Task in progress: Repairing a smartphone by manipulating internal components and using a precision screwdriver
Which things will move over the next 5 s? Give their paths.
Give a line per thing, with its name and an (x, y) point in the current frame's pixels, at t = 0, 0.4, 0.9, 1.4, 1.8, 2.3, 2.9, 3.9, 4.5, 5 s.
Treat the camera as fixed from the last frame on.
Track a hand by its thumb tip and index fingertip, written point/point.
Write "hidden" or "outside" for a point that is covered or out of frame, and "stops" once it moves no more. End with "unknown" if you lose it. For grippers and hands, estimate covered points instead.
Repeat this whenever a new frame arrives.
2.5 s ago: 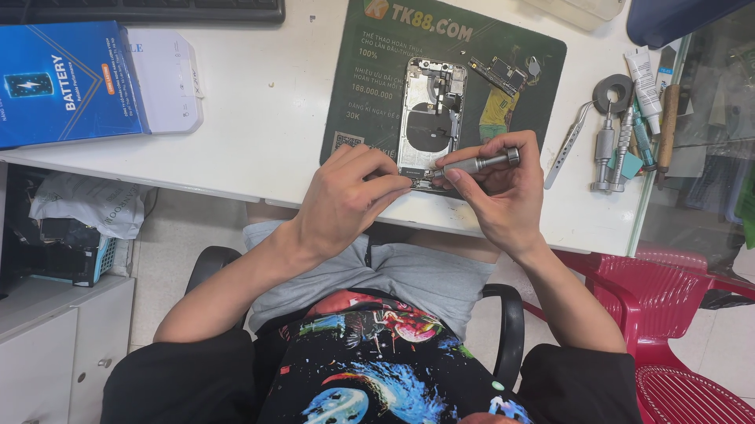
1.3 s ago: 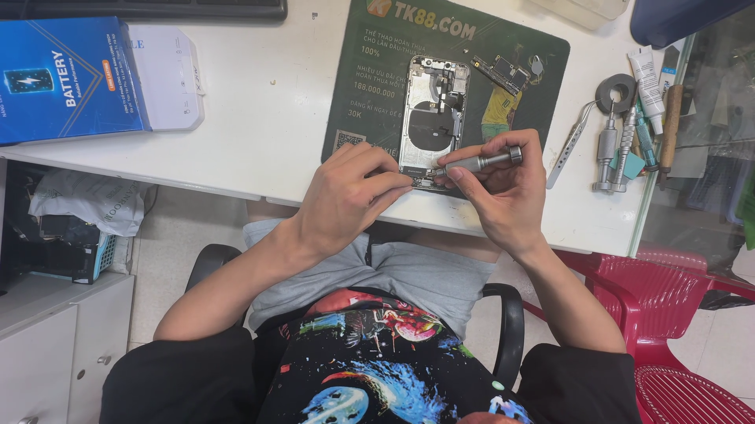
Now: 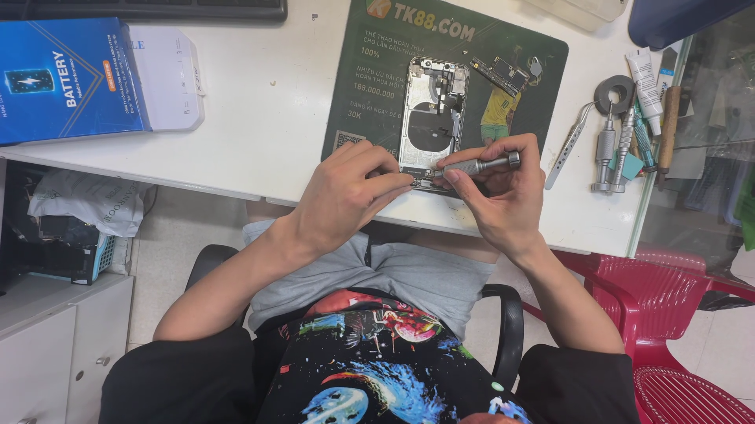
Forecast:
silver precision screwdriver: (475, 166) (476, 166) (476, 168) (505, 158) (479, 181) (447, 212) (441, 214) stops
right hand: (447, 171)/(483, 153) (446, 170)/(481, 156) (447, 170)/(482, 156) (486, 156)/(533, 120) (474, 183)/(467, 148) (442, 189)/(432, 183) (438, 190)/(424, 181) (443, 193)/(425, 187) stops

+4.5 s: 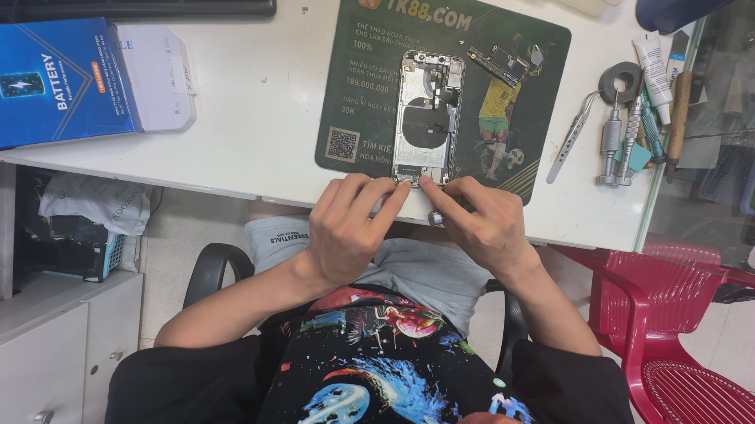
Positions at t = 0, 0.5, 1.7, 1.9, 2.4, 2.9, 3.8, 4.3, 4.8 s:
silver precision screwdriver: (436, 218) (437, 217) (452, 217) (449, 220) (460, 216) (670, 183) hidden hidden hidden
left hand: (391, 184)/(406, 185) (395, 184)/(405, 185) (402, 191)/(405, 187) (401, 190)/(404, 188) (400, 190)/(405, 187) (397, 181)/(399, 183) (389, 165)/(394, 186) (395, 172)/(400, 178) (390, 172)/(397, 180)
right hand: (444, 188)/(422, 184) (444, 187)/(422, 184) (461, 187)/(447, 185) (456, 189)/(444, 188) (456, 188)/(446, 183) (635, 157)/(584, 140) outside outside outside

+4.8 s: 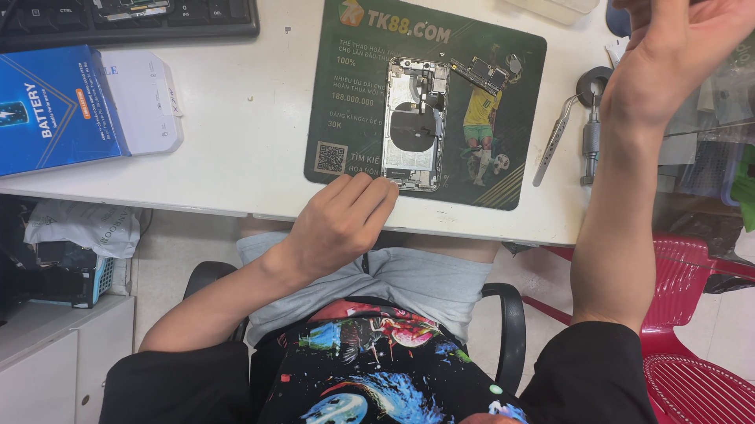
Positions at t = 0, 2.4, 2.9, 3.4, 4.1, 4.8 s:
left hand: (376, 184)/(384, 191) (385, 181)/(383, 192) (383, 182)/(386, 190) (381, 188)/(387, 192) (376, 186)/(386, 191) (400, 195)/(388, 191)

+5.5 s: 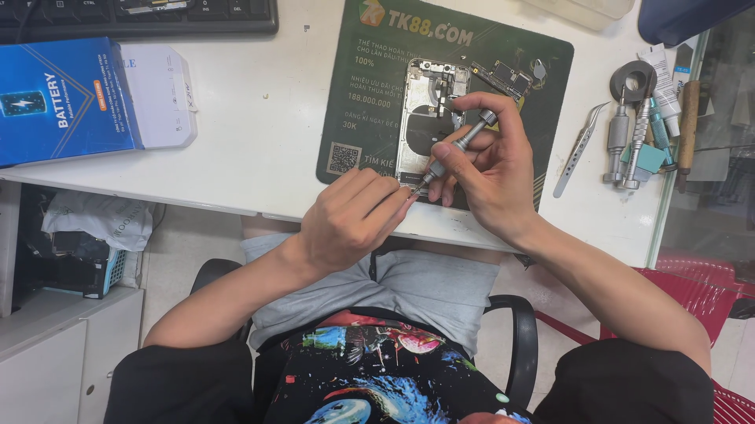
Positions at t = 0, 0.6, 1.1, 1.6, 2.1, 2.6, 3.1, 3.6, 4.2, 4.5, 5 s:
silver precision screwdriver: (457, 148) (457, 148) (461, 149) (445, 145) (443, 145) (416, 170) hidden hidden hidden hidden hidden
right hand: (435, 145)/(457, 110) (435, 145)/(457, 112) (444, 149)/(470, 107) (421, 153)/(455, 106) (415, 156)/(446, 109) (404, 176)/(391, 164) (400, 177)/(401, 159) (399, 173)/(418, 160) (402, 173)/(411, 157) (403, 167)/(421, 160) (394, 168)/(422, 152)

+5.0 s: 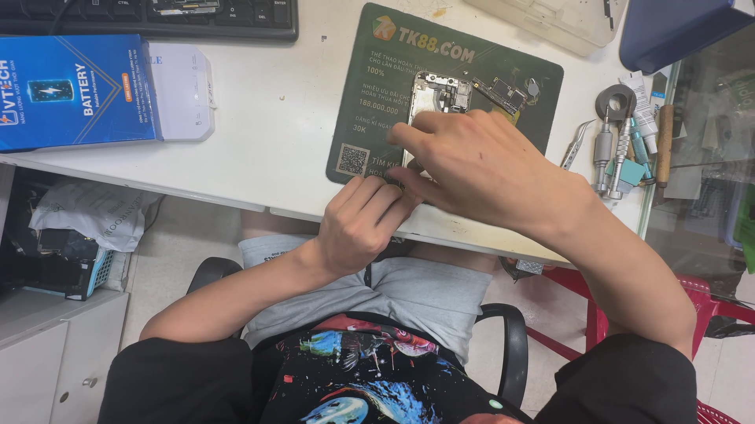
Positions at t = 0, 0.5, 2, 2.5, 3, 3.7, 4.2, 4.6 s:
silver precision screwdriver: hidden hidden hidden hidden (489, 165) (473, 166) (471, 165) (489, 165)

